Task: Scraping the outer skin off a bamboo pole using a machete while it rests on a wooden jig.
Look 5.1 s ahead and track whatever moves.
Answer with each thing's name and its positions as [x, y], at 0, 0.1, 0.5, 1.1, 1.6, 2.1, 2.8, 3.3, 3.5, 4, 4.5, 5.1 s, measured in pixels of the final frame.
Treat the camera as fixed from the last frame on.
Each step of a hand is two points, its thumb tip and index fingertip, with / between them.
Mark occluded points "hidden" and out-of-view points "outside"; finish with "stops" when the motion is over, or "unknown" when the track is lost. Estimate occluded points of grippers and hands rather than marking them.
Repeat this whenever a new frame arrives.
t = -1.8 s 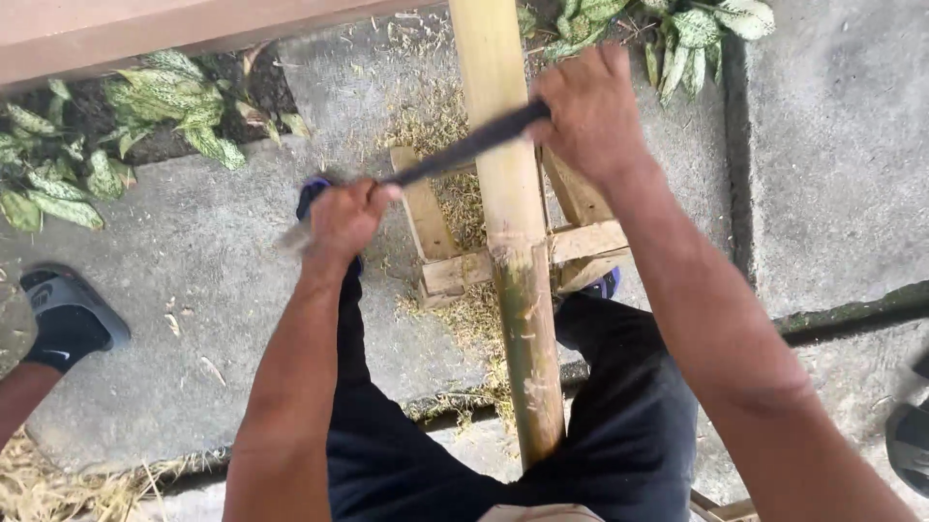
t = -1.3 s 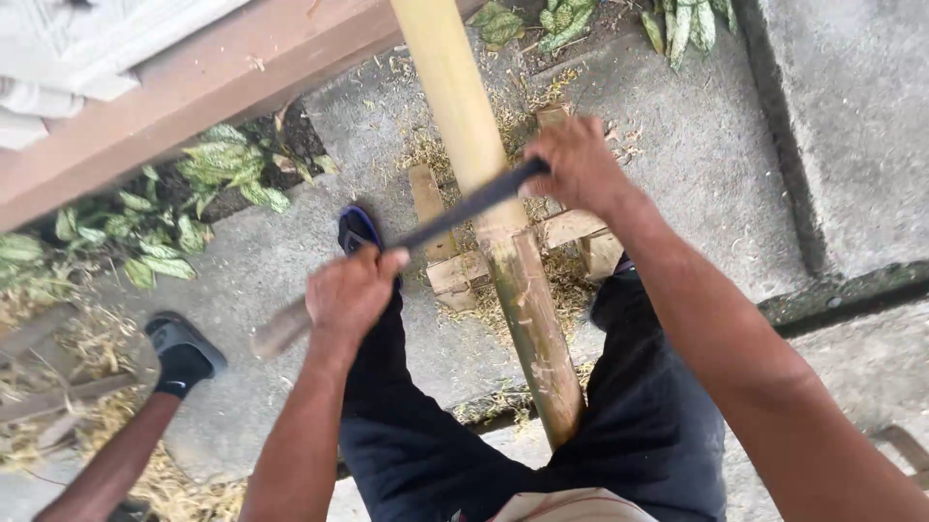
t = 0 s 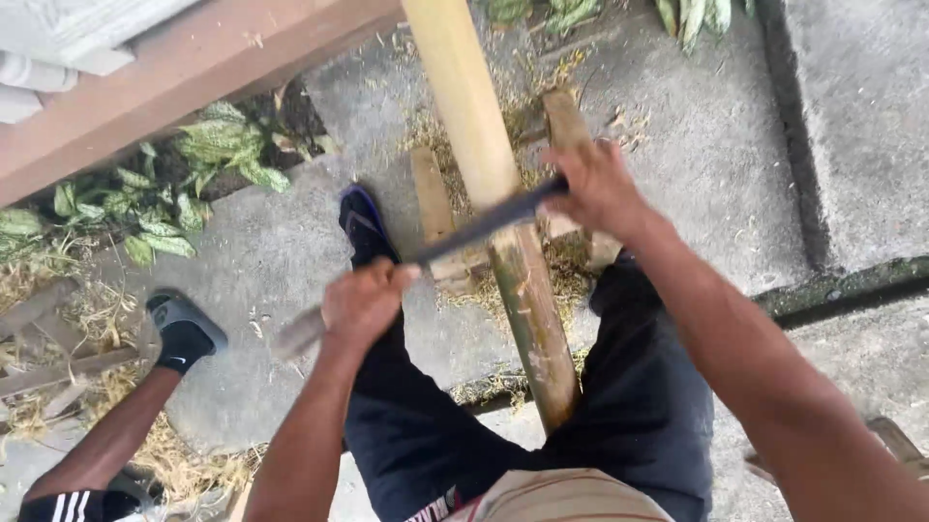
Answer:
machete with wooden handle: [453, 241] [446, 235] [456, 264] [489, 310] [490, 307] [492, 302] [483, 267] [506, 293] [496, 245] [440, 240] [321, 376] [360, 364]
left hand: [419, 286]/[394, 297] [413, 270]/[388, 284] [411, 278]/[393, 290] [435, 343]/[420, 338] [441, 334]/[420, 309] [434, 315]/[420, 303] [439, 306]/[419, 305] [457, 318]/[447, 320] [466, 327]/[454, 331] [460, 329]/[456, 329] [377, 389]/[391, 399] [399, 368]/[404, 380]
right hand: [540, 217]/[534, 162] [530, 211]/[522, 158] [537, 232]/[531, 168] [574, 254]/[566, 233] [583, 230]/[592, 229] [581, 207]/[609, 223] [580, 191]/[596, 198] [579, 189]/[586, 188] [571, 196]/[580, 186] [485, 161]/[493, 99] [510, 332]/[499, 310] [565, 328]/[557, 314]

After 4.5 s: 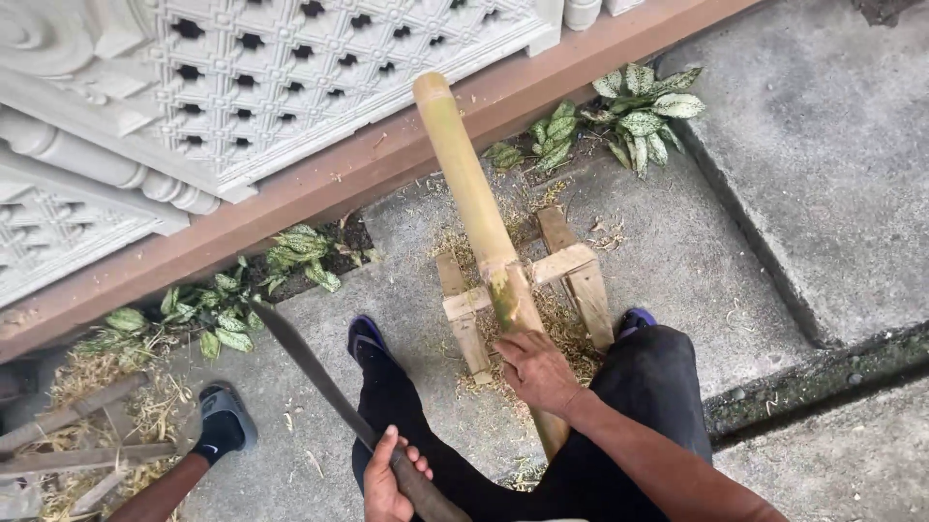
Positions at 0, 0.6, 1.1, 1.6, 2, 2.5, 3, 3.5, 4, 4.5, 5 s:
machete with wooden handle: [345, 410] [379, 410] [389, 414] [418, 376] [423, 287] [443, 237] [438, 248] [433, 253] [437, 229] [453, 293] [501, 331]
bamboo pole: [499, 270] [499, 270] [499, 270] [506, 271] [499, 294] [481, 301] [476, 289] [481, 302] [488, 308] [498, 274] [491, 267]
left hand: [392, 427]/[404, 442] [412, 417]/[416, 432] [420, 411]/[424, 427] [451, 385]/[452, 393] [465, 330]/[444, 331] [471, 267]/[437, 256] [471, 257]/[447, 249] [464, 277]/[441, 261] [471, 286]/[453, 276] [471, 333]/[476, 344] [505, 386]/[501, 387]
right hand: [506, 366]/[497, 348] [557, 369]/[549, 359] [534, 391]/[550, 358] [530, 403]/[545, 368] [527, 446]/[531, 408] [520, 483]/[525, 442] [528, 488]/[529, 449] [525, 478]/[556, 444] [531, 482]/[571, 445] [527, 426]/[564, 399] [525, 416]/[558, 391]

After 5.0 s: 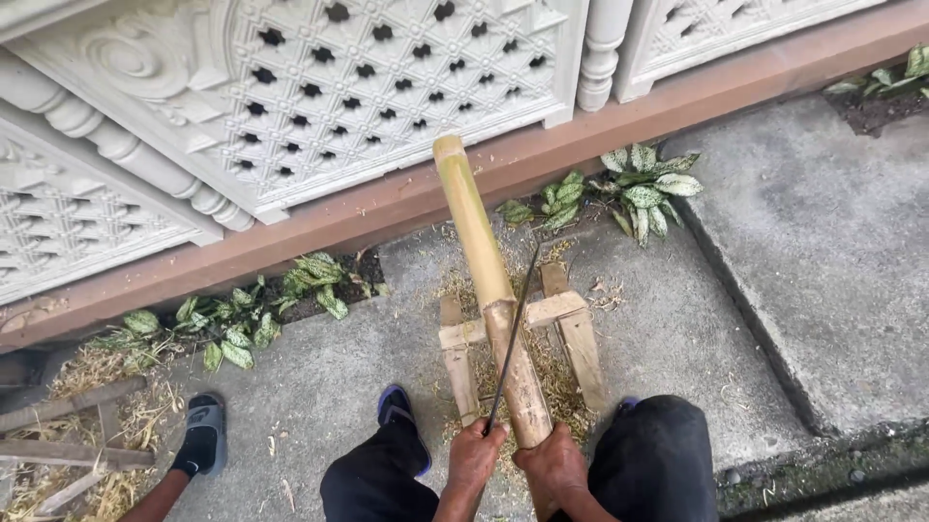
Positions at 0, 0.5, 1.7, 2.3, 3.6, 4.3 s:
machete with wooden handle: [504, 374] [512, 376] [507, 386] [472, 322] [527, 375] [489, 351]
bamboo pole: [498, 309] [503, 311] [514, 329] [516, 329] [531, 318] [522, 319]
left hand: [504, 427]/[500, 430] [512, 427]/[498, 437] [453, 387]/[445, 383] [440, 354]/[428, 354] [475, 413]/[468, 413] [473, 414]/[464, 412]
right hand: [520, 458]/[555, 437] [520, 465]/[557, 441] [524, 437]/[562, 407] [526, 437]/[565, 405] [548, 436]/[560, 412] [537, 427]/[563, 400]

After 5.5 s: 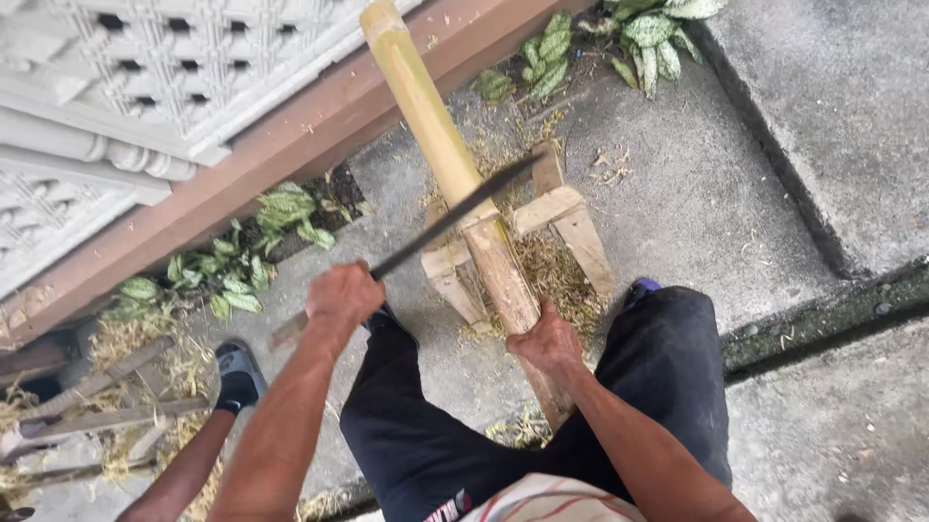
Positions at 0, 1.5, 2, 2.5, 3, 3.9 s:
machete with wooden handle: [414, 246] [292, 392] [312, 415] [322, 411] [323, 416] [346, 413]
left hand: [371, 288]/[363, 288] [331, 394]/[342, 400] [350, 412]/[358, 419] [347, 403]/[358, 410] [340, 409]/[354, 415] [367, 406]/[380, 415]
right hand: [518, 348]/[549, 299] [684, 312]/[685, 297] unknown

